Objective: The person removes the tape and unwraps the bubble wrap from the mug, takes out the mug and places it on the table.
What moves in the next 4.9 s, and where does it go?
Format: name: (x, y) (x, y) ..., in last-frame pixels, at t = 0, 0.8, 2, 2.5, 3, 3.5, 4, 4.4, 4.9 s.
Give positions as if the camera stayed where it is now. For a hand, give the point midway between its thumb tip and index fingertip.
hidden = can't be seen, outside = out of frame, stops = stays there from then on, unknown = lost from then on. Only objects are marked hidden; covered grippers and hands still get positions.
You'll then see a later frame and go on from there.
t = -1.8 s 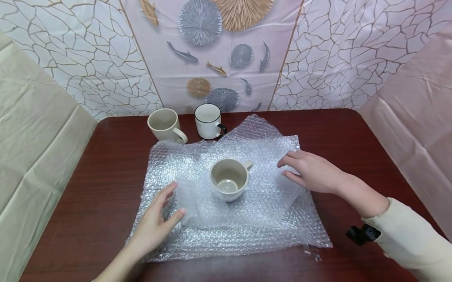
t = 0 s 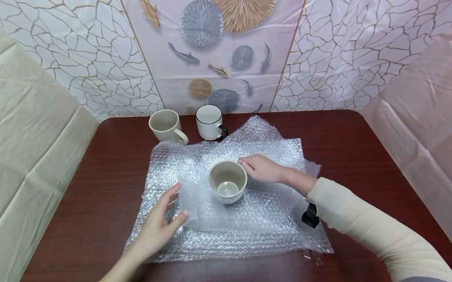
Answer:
tall beige ceramic mug: (228, 182) (226, 179) (244, 111) (242, 99) (245, 102) (255, 104) (262, 107) (268, 109) (269, 113)
right hand: (244, 168) (246, 165) (273, 104) (269, 95) (270, 100) (279, 105) (285, 107) (290, 110) (292, 114)

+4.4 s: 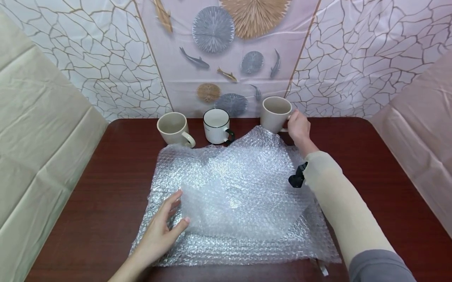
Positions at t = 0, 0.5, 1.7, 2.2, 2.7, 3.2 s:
right hand: (299, 115) (300, 119) (306, 121) (292, 142) (299, 147) (307, 156)

